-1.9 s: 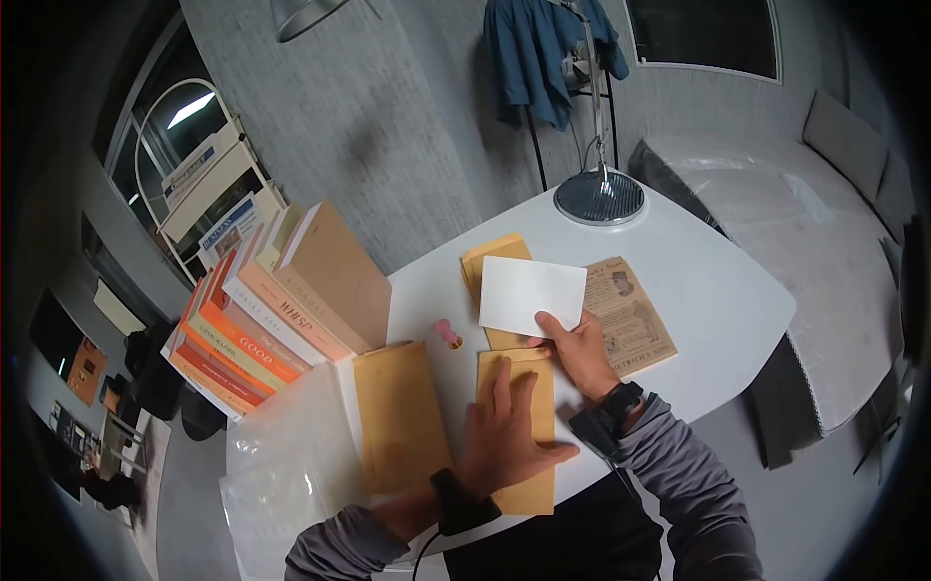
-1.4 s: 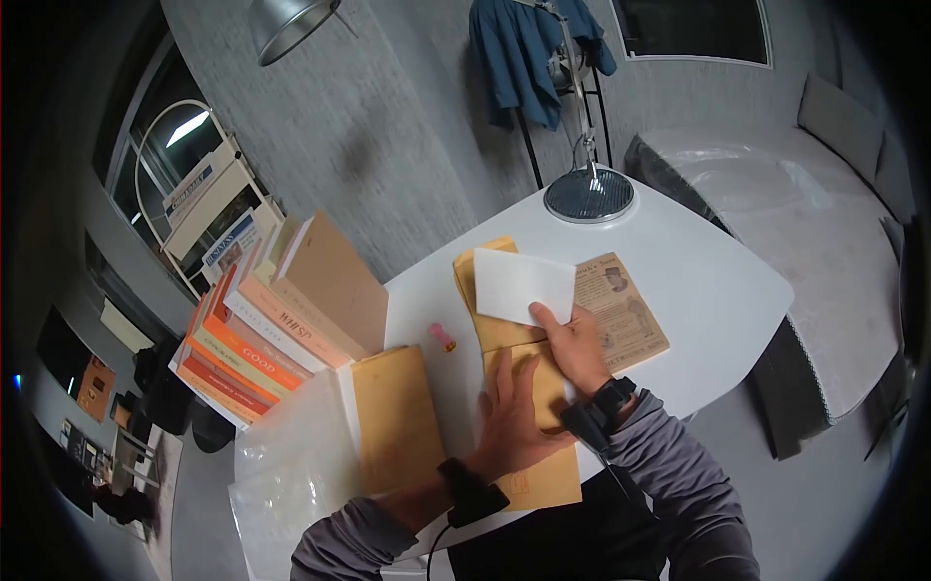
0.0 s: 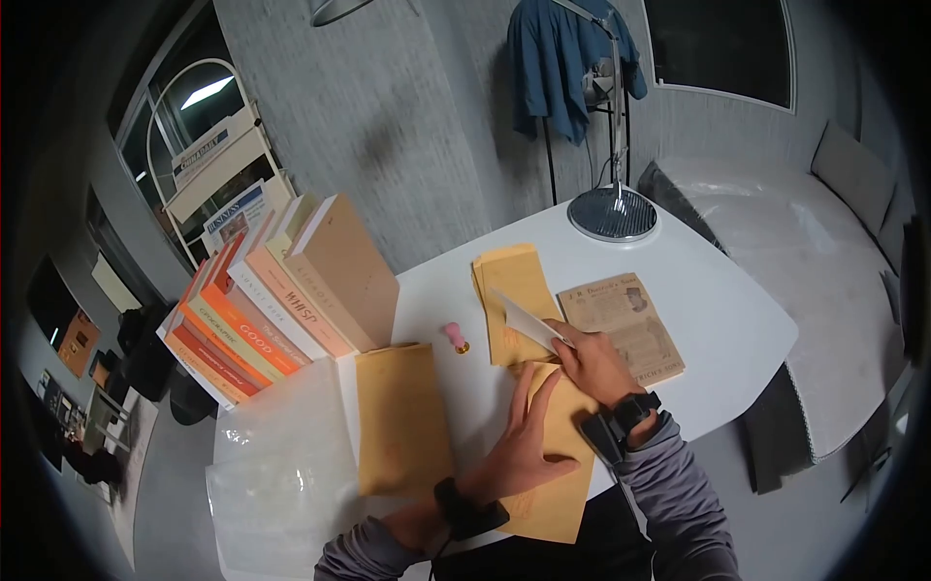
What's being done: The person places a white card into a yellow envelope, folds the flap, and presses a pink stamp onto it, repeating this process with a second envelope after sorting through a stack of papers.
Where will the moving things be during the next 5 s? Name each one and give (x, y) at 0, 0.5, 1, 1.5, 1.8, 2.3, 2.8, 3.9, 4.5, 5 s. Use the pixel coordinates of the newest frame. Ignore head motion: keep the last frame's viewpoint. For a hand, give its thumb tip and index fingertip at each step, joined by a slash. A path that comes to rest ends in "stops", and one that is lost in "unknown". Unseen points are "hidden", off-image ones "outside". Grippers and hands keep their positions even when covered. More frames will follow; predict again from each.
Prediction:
white card: (529, 322) (580, 282) (576, 274) (545, 291) (547, 292) (528, 304) (508, 334) (504, 348) (508, 344) hidden
yellow envelope: (553, 453) (521, 396) (486, 377) (465, 383) (453, 384) (378, 367) (359, 362) (392, 367) (416, 378) (434, 378)
left hand: (579, 462)/(557, 372) (572, 468)/(544, 371) (497, 426)/(493, 345) (500, 420)/(475, 334) (485, 420)/(466, 336) (408, 393)/(389, 324) (392, 394)/(374, 317) (422, 397)/(421, 321) (458, 410)/(443, 326) (474, 410)/(456, 328)
right hand: (557, 341)/(552, 327) (584, 307)/(580, 309) (579, 310)/(570, 307) (550, 331)/(543, 330) (554, 328)/(545, 344) (550, 330)/(551, 349) (529, 353)/(534, 366) (520, 362)/(519, 377) (520, 361)/(524, 355) (518, 371)/(506, 366)

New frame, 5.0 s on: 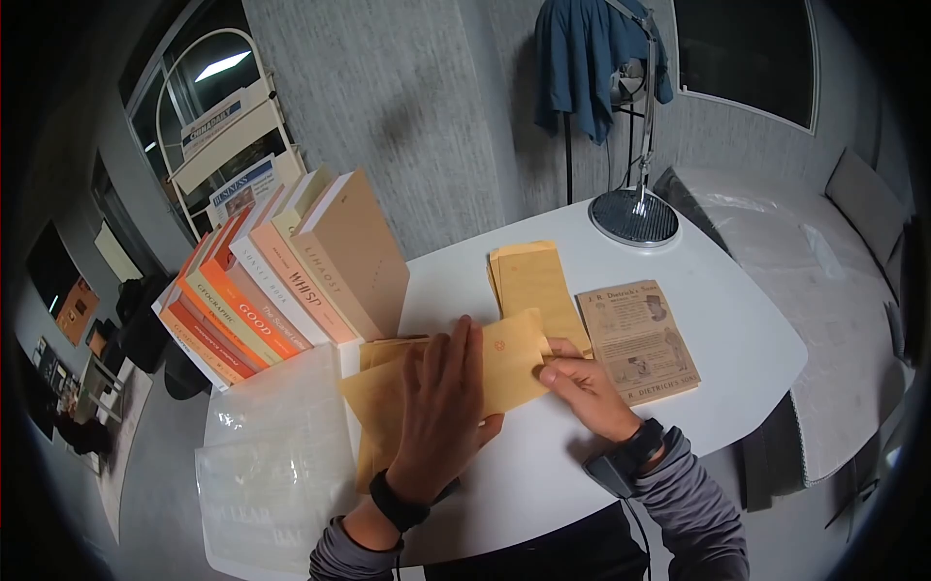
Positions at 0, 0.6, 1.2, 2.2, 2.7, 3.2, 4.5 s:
yellow envelope: (448, 378) (461, 378) (516, 415) (520, 458) (528, 462) (529, 461) (484, 461)
pink stamp: (466, 328) (466, 328) (466, 328) (466, 328) (466, 328) (466, 328) (464, 374)
left hand: (487, 413)/(479, 326) (497, 404)/(468, 322) (521, 404)/(466, 325) (494, 376)/(488, 360) (498, 386)/(497, 355) (472, 402)/(472, 376) (441, 399)/(446, 390)
right hand: (539, 377)/(525, 370) (538, 368)/(547, 320) (560, 349)/(547, 343) (534, 375)/(530, 361) (531, 381)/(524, 383) (529, 383)/(526, 387) (459, 378)/(455, 362)

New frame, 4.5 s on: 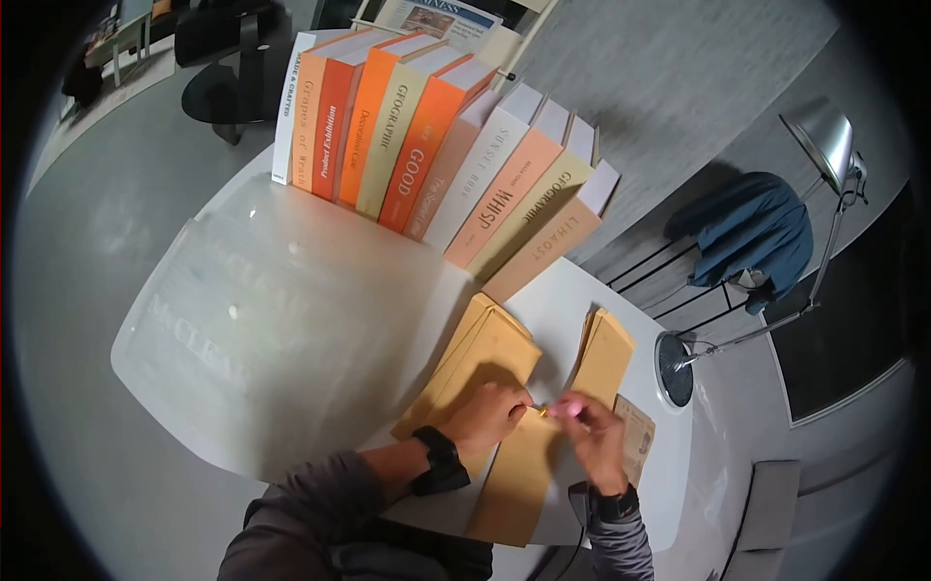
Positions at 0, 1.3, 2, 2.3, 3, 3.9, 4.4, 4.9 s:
yellow envelope: (519, 476) (518, 476) (533, 485) (527, 483) (498, 398) hidden hidden hidden
pink stamp: (561, 410) (561, 371) stops
stack of yellow envelopes: (470, 370) (470, 370) (470, 370) (470, 370) (471, 387) (496, 375) (536, 410) (541, 440)
left hand: (523, 407)/(529, 402) (523, 405)/(528, 399) (540, 414)/(546, 406) (545, 411)/(547, 402) (481, 371)/(467, 326) (498, 376)/(506, 359) (507, 404)/(514, 329) (488, 443)/(523, 375)
right hand: (561, 413)/(565, 398) (568, 379)/(577, 360) (599, 435)/(578, 435) (578, 449)/(565, 452) (532, 408)/(544, 400) (525, 440)/(569, 407) (579, 472)/(588, 453) (586, 490)/(613, 453)

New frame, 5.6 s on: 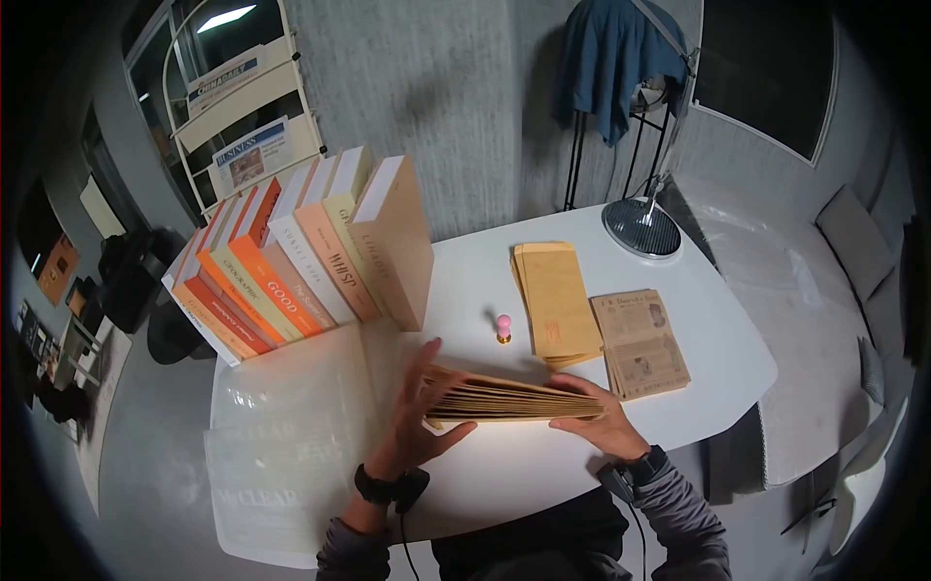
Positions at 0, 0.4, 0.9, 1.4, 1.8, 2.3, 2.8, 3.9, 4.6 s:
stack of yellow envelopes: (512, 399) (520, 402) (515, 434) (488, 433) (455, 400) (437, 403) (449, 404) (429, 387) (429, 387)
yellow envelope: hidden hidden (512, 398) (533, 363) (605, 368) (612, 380) (635, 375) (552, 409) (530, 446)
left hand: (472, 424)/(464, 369) (479, 426)/(485, 403) (473, 425)/(487, 414) (442, 420)/(455, 417) (442, 367)/(447, 365) (459, 369)/(462, 370) (482, 383)/(501, 356) (511, 440)/(533, 368) (513, 475)/(564, 421)
right hand: (553, 428)/(553, 379) (616, 418)/(556, 379) (529, 436)/(519, 395) (574, 377)/(560, 361) (617, 383)/(607, 374) (610, 403)/(605, 383) (632, 397)/(626, 382) (619, 410)/(608, 403) (578, 456)/(585, 454)

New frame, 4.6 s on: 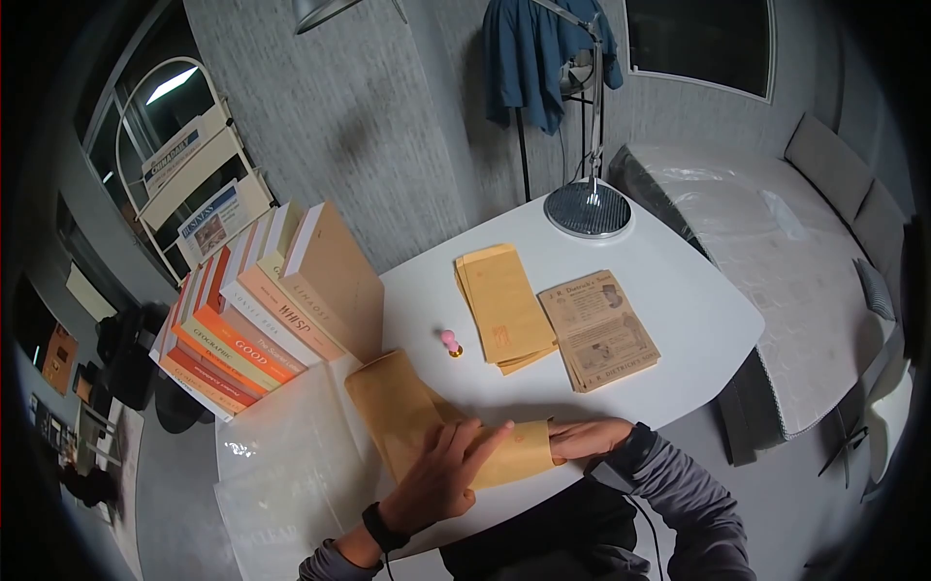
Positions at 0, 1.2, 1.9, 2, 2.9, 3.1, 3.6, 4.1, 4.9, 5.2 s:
yellow envelope: (480, 455) (458, 406) (433, 411) (433, 411) (433, 411) (433, 411) (433, 411) (433, 411) (456, 409) (459, 408)
white card: hidden (601, 381) (526, 411) (523, 409) (521, 410) (522, 388) (533, 441) (526, 411) (565, 389) (579, 385)
left hand: (469, 484)/(504, 426) (440, 442)/(462, 372) (502, 402)/(510, 410) (496, 400)/(508, 410) (485, 385)/(507, 392) (499, 389)/(510, 390) (526, 439)/(511, 432) (530, 450)/(510, 371) (490, 450)/(479, 372) (493, 440)/(478, 363)
right hand: (543, 457)/(552, 453) (627, 369)/(615, 354) (561, 407)/(553, 406) (556, 407)/(545, 407) (549, 410)/(538, 416) (557, 400)/(549, 399) (554, 422)/(544, 416) (557, 402)/(544, 394) (582, 388)/(577, 379) (594, 382)/(590, 372)

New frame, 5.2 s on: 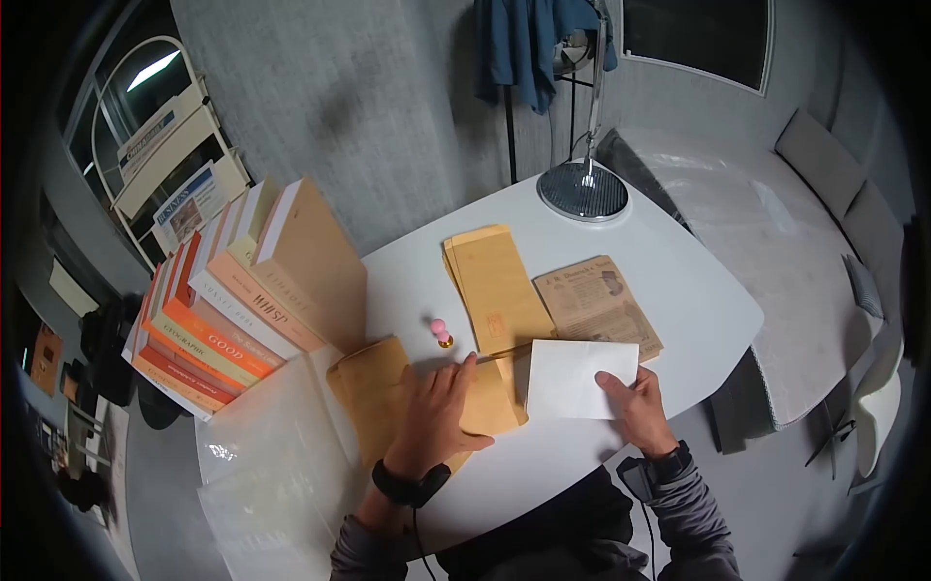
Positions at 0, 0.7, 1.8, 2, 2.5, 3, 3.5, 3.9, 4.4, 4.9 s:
yellow envelope: (454, 408) (454, 405) (461, 408) (457, 407) (435, 452) (405, 477) (470, 463) (466, 496) (457, 506) (464, 496)
white card: (582, 379) (569, 386) (546, 381) (535, 378) (510, 365) hidden hidden hidden hidden hidden
left hand: (490, 439)/(473, 357) (493, 438)/(488, 350) (509, 439)/(499, 354) (508, 434)/(493, 352) (541, 460)/(508, 384) (547, 472)/(496, 405) (492, 429)/(448, 366) (478, 439)/(481, 420) (478, 444)/(486, 433) (466, 415)/(479, 416)
right hand: (599, 376)/(593, 365) (589, 380)/(581, 369) (557, 368)/(546, 363) (552, 380)/(554, 379) (542, 425)/(527, 415) (547, 441)/(539, 438) (564, 423)/(554, 398) (553, 424)/(546, 419) (549, 422)/(547, 400) (536, 400)/(537, 403)

